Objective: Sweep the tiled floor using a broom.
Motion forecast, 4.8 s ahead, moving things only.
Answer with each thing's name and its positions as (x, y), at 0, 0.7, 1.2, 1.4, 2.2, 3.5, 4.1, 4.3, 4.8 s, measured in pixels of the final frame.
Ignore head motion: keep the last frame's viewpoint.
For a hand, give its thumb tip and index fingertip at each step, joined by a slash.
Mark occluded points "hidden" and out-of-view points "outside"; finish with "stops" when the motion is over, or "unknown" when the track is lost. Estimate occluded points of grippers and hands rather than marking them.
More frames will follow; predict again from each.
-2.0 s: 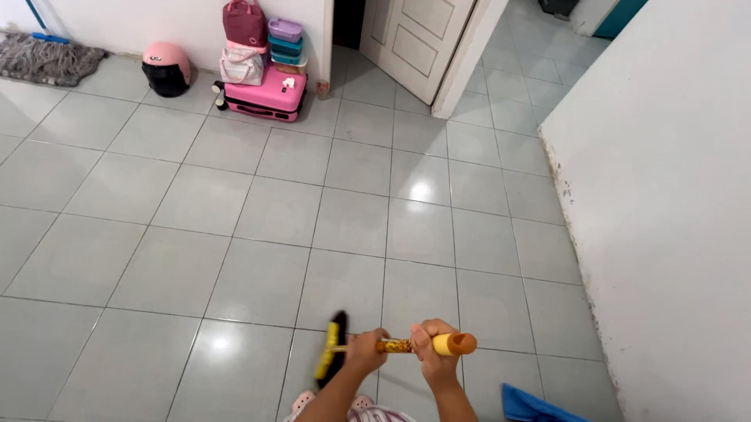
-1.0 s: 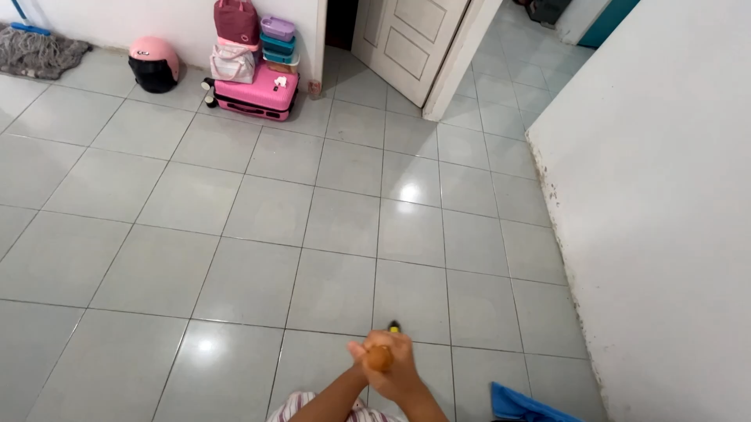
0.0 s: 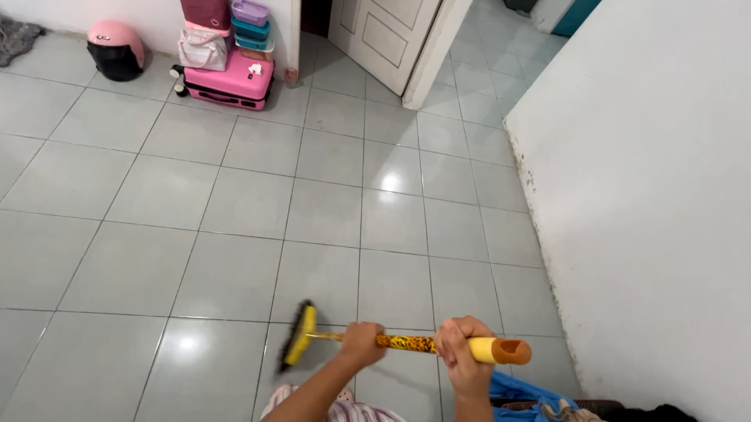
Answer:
yellow broom with black bristles and patterned handle: (390, 342) (359, 332) (347, 322) (344, 321) (392, 301) (371, 292) (337, 287) (368, 289) (374, 295)
left hand: (381, 344)/(380, 344) (354, 337)/(352, 337) (338, 330)/(337, 327) (336, 326)/(334, 324) (392, 304)/(388, 307) (389, 305)/(386, 300) (330, 297)/(328, 298) (361, 301)/(359, 300) (390, 306)/(384, 294)
right hand: (452, 325)/(455, 344) (384, 312)/(396, 326) (391, 305)/(399, 320) (400, 302)/(406, 316) (371, 284)/(385, 294) (343, 277)/(366, 287) (373, 259)/(379, 273) (420, 256)/(425, 274) (347, 273)/(368, 291)

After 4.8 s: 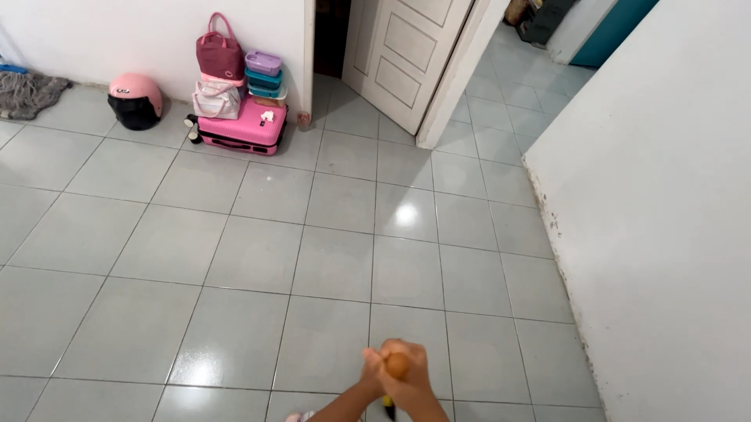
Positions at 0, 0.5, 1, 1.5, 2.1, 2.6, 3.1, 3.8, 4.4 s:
yellow broom with black bristles and patterned handle: (395, 368) (356, 362) (410, 359) (389, 361) (390, 358) (405, 366) (349, 361) (417, 334) (397, 315)
left hand: (412, 373)/(405, 357) (349, 364)/(347, 364) (405, 364)/(403, 363) (383, 366)/(381, 366) (380, 363)/(378, 362) (417, 373)/(409, 348) (350, 358)/(345, 365) (417, 341)/(412, 344) (392, 321)/(387, 326)
right hand: (367, 353)/(390, 375) (396, 341)/(403, 359) (435, 341)/(444, 361) (402, 348)/(417, 367) (459, 339)/(461, 357) (377, 354)/(401, 369) (373, 345)/(380, 361) (473, 311)/(478, 334) (437, 288)/(440, 299)

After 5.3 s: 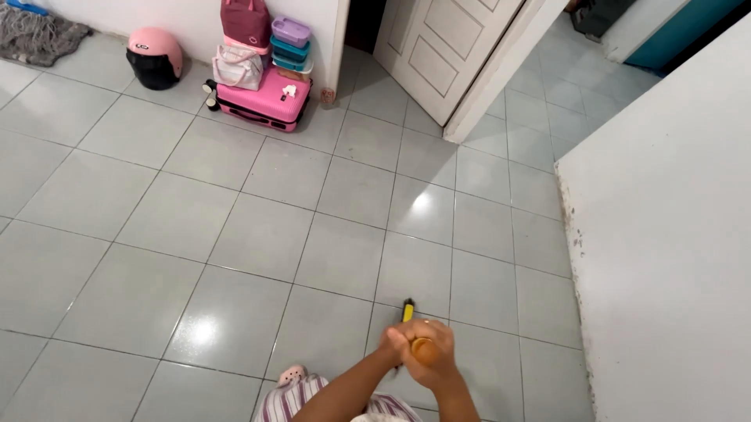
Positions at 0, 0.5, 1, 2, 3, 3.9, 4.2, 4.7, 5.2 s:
yellow broom with black bristles and patterned handle: (418, 346) (357, 324) (420, 336) (388, 315) (360, 314) (398, 316) (368, 308) (437, 284) (425, 273)
left hand: (427, 336)/(421, 335) (353, 318)/(347, 324) (412, 340)/(408, 340) (374, 320)/(371, 319) (349, 320)/(346, 319) (396, 319)/(388, 320) (361, 307)/(353, 312) (421, 296)/(419, 293) (422, 288)/(418, 285)
right hand: (398, 334)/(412, 337) (403, 315)/(408, 332) (445, 320)/(451, 338) (462, 297)/(466, 322) (408, 303)/(413, 321) (404, 300)/(415, 317) (405, 296)/(409, 313) (539, 268)/(536, 286) (427, 254)/(444, 266)

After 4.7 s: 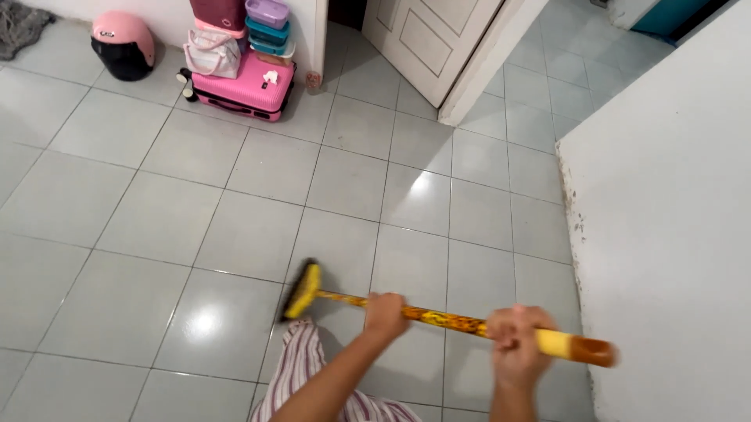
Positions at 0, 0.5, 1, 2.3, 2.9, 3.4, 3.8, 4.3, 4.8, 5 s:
yellow broom with black bristles and patterned handle: (417, 314) (405, 298) (350, 288) (352, 281) (397, 285) (362, 278) (370, 275) (402, 294) (346, 284) (368, 281)
left hand: (403, 317)/(401, 314) (405, 306)/(402, 303) (341, 293)/(341, 292) (344, 289)/(344, 287) (412, 302)/(408, 301) (357, 289)/(355, 287) (359, 284)/(358, 285) (413, 306)/(410, 294) (343, 293)/(340, 293) (359, 291)/(357, 290)
right hand: (522, 311)/(519, 331) (401, 289)/(420, 303) (410, 274)/(409, 290) (405, 260)/(406, 277) (375, 271)/(388, 278) (384, 252)/(392, 269) (426, 243)/(430, 264) (381, 275)/(391, 279) (389, 262)/(392, 278) (433, 259)/(433, 275)

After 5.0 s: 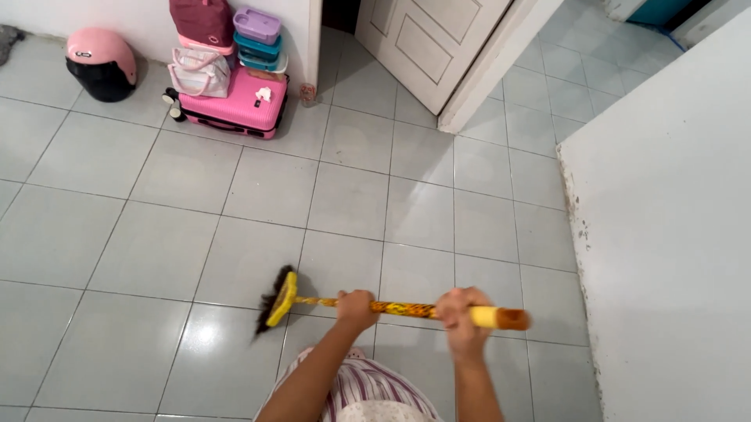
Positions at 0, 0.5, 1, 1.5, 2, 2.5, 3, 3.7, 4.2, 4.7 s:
yellow broom with black bristles and patterned handle: (385, 308) (430, 321) (383, 299) (459, 281) (396, 276) (387, 270) (440, 275) (381, 268) (430, 278) (383, 267)
left hand: (373, 312)/(371, 311) (440, 310)/(438, 309) (371, 303)/(369, 300) (449, 286)/(446, 288) (387, 285)/(386, 283) (379, 272)/(374, 275) (434, 280)/(434, 277) (371, 277)/(372, 273) (435, 286)/(429, 284) (375, 269)/(370, 276)
right hand: (457, 295)/(458, 311) (411, 306)/(427, 317) (447, 283)/(450, 299) (510, 265)/(513, 280) (426, 253)/(435, 271) (449, 258)/(446, 262) (429, 255)/(434, 261) (446, 252)/(443, 264) (407, 257)/(427, 271) (427, 247)/(432, 264)

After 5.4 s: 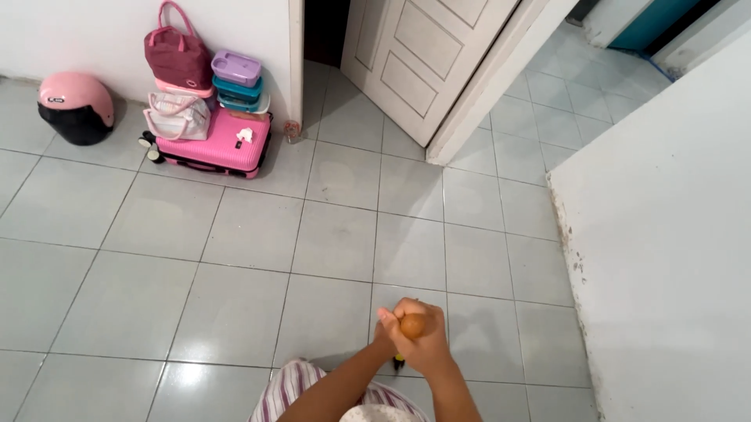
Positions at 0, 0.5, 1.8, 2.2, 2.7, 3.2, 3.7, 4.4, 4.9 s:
yellow broom with black bristles and patterned handle: (410, 327) (369, 314) (353, 291) (424, 256) (382, 249) (389, 238) (411, 248) (384, 236) (387, 246)
left hand: (421, 330)/(417, 319) (360, 318)/(357, 319) (338, 296)/(338, 294) (416, 271)/(412, 272) (382, 260)/(375, 265) (381, 257)/(379, 256) (413, 262)/(408, 260) (375, 255)/(373, 253) (395, 259)/(394, 258)
right hand: (386, 312)/(406, 328) (421, 297)/(429, 316) (417, 277)/(420, 290) (490, 217)/(493, 240) (398, 218)/(409, 239) (459, 207)/(458, 218) (388, 212)/(407, 230) (454, 197)/(459, 218) (362, 218)/(383, 233)

